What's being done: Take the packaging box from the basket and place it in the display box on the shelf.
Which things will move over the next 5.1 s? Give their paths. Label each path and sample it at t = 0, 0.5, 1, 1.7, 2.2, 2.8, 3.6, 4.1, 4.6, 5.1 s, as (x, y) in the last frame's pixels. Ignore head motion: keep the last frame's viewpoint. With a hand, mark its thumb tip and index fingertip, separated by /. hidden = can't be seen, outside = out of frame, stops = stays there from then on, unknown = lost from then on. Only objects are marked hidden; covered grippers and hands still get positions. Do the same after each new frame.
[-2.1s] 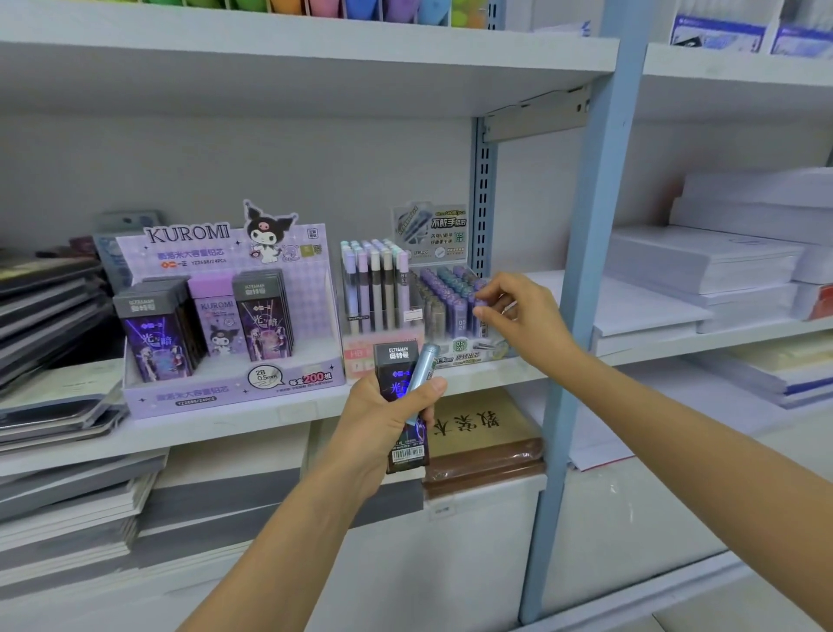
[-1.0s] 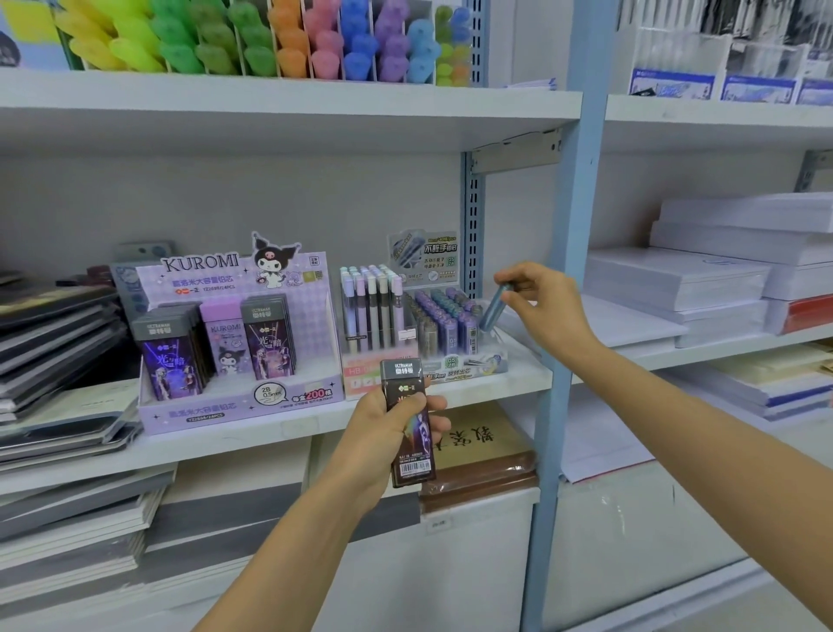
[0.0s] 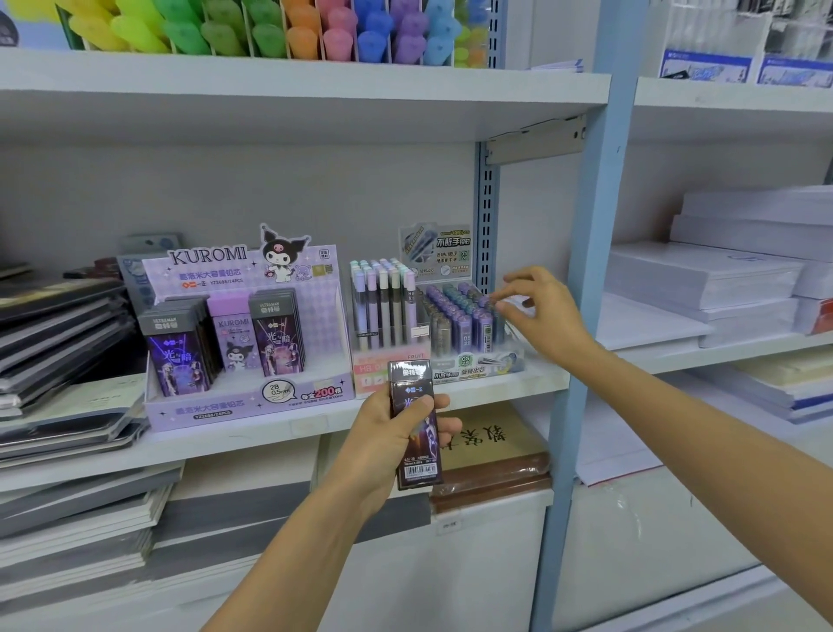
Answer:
black lead box with dark holographic figure: (415, 425) (392, 423) (329, 290) (322, 317) (321, 320) (317, 324) hidden hidden hidden hidden
left hand: (428, 394)/(429, 383) (410, 398)/(403, 378) (289, 419)/(280, 367) (278, 443)/(279, 378) (280, 442)/(280, 375) (277, 438)/(280, 372) outside outside outside outside
right hand: (499, 301)/(492, 298) (389, 368)/(382, 359) (347, 254)/(340, 244) (314, 282)/(310, 272) (310, 285)/(307, 276) (311, 298)/(305, 279) outside outside outside outside

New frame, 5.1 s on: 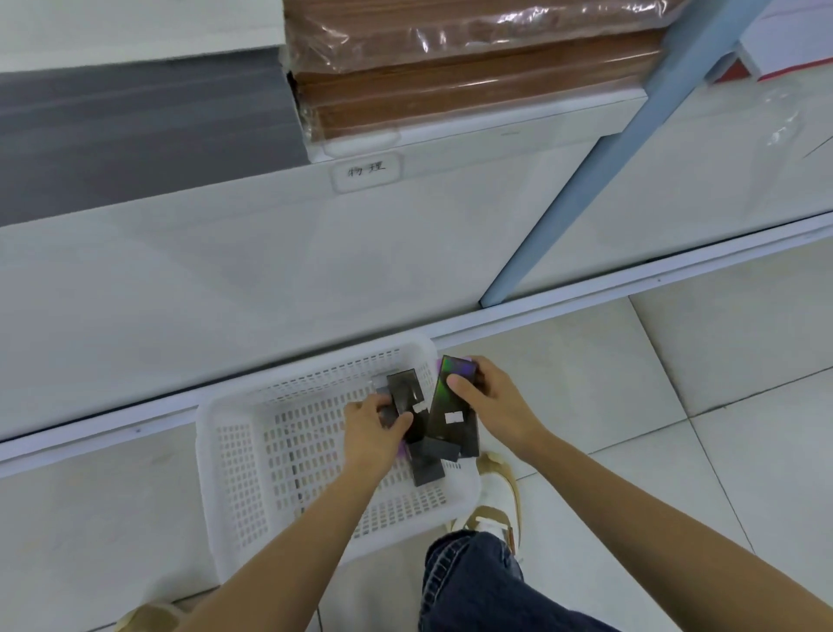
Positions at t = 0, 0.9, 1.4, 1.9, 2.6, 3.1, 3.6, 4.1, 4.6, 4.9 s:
black lead box with purple figure: (454, 405) (399, 384) hidden hidden hidden hidden hidden hidden hidden hidden
purple Kuromi lead box: hidden (377, 356) outside hidden hidden hidden hidden hidden hidden hidden
black lead box with dark holographic figure: hidden (356, 378) outside hidden hidden hidden hidden hidden hidden hidden
black lead box with orange figure: hidden (352, 448) outside hidden hidden hidden hidden hidden hidden hidden
left hand: (408, 413)/(391, 398) (356, 368)/(369, 362) outside/(49, 326) unknown
right hand: (449, 374)/(448, 370) (399, 339)/(387, 329) outside/(29, 268) unknown

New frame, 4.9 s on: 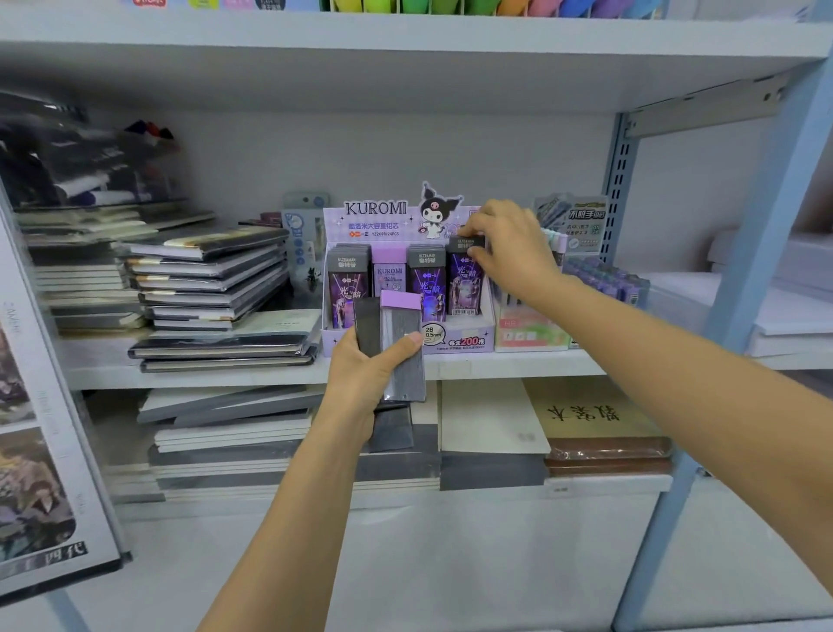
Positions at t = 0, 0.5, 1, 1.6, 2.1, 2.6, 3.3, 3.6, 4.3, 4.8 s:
purple Kuromi lead box: (402, 345) (414, 344) (438, 335) (407, 257) (392, 278) stops
black lead box with dark holographic figure: (368, 345) (380, 341) (397, 362) (336, 362) (322, 359) (324, 359) (404, 341) (413, 338) (426, 325) (445, 338)
black lead box with orange figure: (389, 422) (392, 425) (397, 438) (342, 431) (327, 431) (327, 433) (369, 418) (371, 409) (381, 387) (392, 394)
left hand: (421, 332)/(399, 320) (434, 334)/(413, 317) (403, 320)/(416, 331) (351, 339)/(353, 335) (338, 339)/(341, 332) (342, 338)/(342, 331) (401, 334)/(401, 318) (395, 326)/(389, 327) (410, 331)/(407, 331) (422, 336)/(421, 335)
right hand: (472, 246)/(465, 228) (441, 276)/(438, 259) (452, 296)/(446, 292) (414, 238)/(417, 207) (391, 257)/(384, 238) (386, 259)/(387, 239) (429, 288)/(424, 269) (442, 337)/(430, 301) (442, 333)/(434, 329) (442, 315)/(439, 277)

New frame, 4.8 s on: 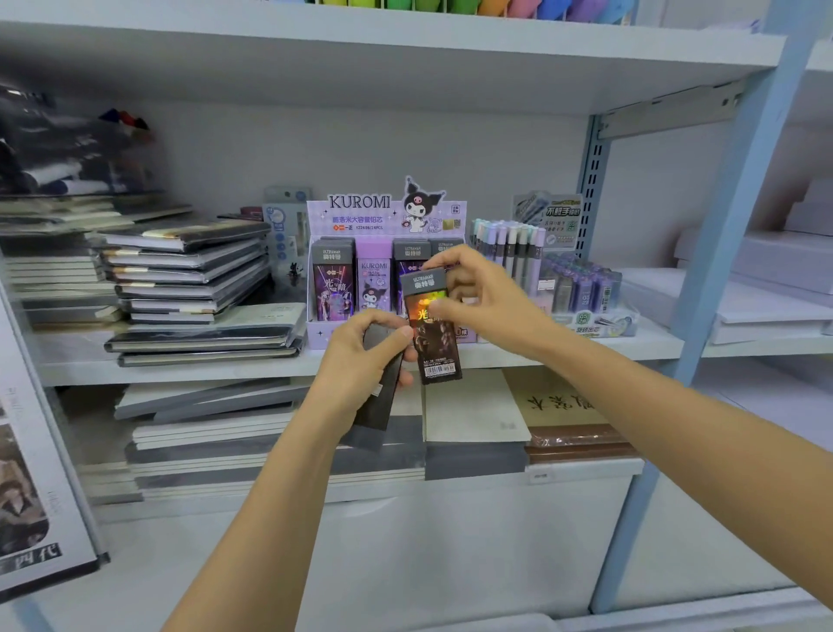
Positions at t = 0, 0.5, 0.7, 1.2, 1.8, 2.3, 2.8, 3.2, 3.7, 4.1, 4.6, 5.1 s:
black lead box with dark holographic figure: (431, 326) (452, 259) (448, 271) (452, 268) (454, 272) (450, 273) (461, 262) (461, 262) (461, 262) (461, 262) hidden hidden
black lead box with orange figure: (379, 383) (385, 357) (385, 359) (390, 360) (396, 363) (395, 361) (420, 341) (419, 318) (415, 320) (467, 263) (450, 275) (449, 273)
left hand: (408, 325)/(406, 325) (391, 315)/(385, 301) (391, 316)/(385, 304) (396, 319)/(392, 309) (405, 322)/(402, 308) (403, 319)/(400, 310) (435, 328)/(415, 313) (393, 288)/(401, 302) (414, 315)/(420, 315) (431, 347)/(416, 301) (424, 360)/(419, 304) (421, 357)/(415, 303)
right hand: (427, 305)/(424, 268) (466, 236)/(470, 217) (455, 255)/(458, 237) (458, 248)/(456, 232) (456, 239)/(444, 228) (453, 254)/(443, 231) (440, 288)/(426, 275) (457, 319)/(444, 295) (442, 315)/(434, 281) (478, 244)/(488, 217) (456, 260)/(455, 242) (453, 254)/(451, 221)

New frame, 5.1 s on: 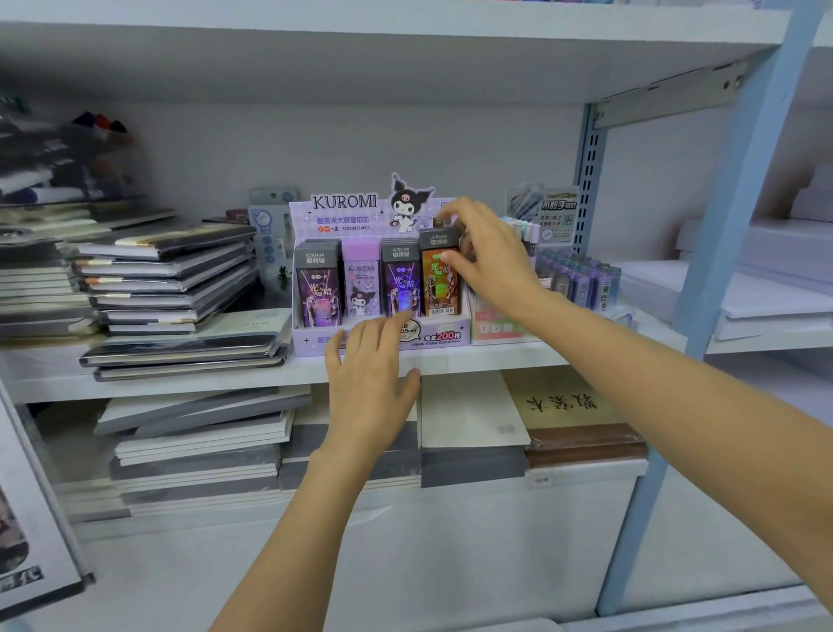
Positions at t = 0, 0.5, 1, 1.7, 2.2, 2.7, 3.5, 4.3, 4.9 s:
purple Kuromi lead box: hidden hidden outside outside outside outside (507, 543) (388, 259) (354, 274)
left hand: (412, 363)/(404, 306) (414, 365)/(405, 308) (419, 376)/(405, 315) outside outside outside (512, 563)/(513, 577) (341, 394)/(336, 330) (335, 388)/(335, 332)
right hand: (443, 253)/(440, 219) (446, 254)/(440, 241) (467, 318)/(451, 279) outside outside outside (517, 551)/(505, 533) (405, 240)/(404, 224) (352, 247)/(352, 236)

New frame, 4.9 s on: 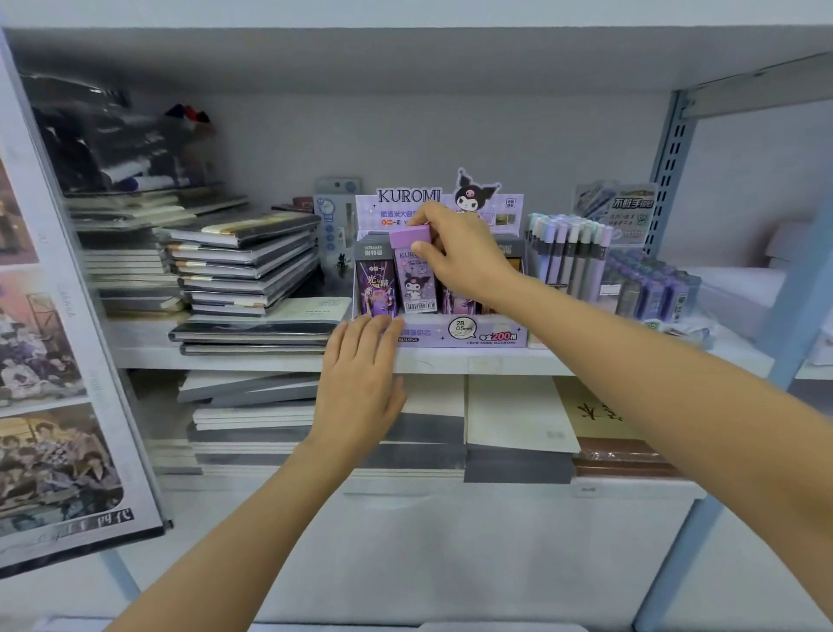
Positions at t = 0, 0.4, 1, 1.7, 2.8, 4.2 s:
left hand: (389, 379)/(392, 325) (388, 378)/(392, 326) (389, 323)/(384, 288) (418, 270)/(397, 223) (491, 329)/(485, 274) (525, 324)/(497, 269)
right hand: (415, 243)/(415, 232) (420, 254)/(420, 239) (423, 254)/(423, 199) (457, 266)/(465, 222) (546, 226)/(543, 221) (618, 262)/(607, 267)

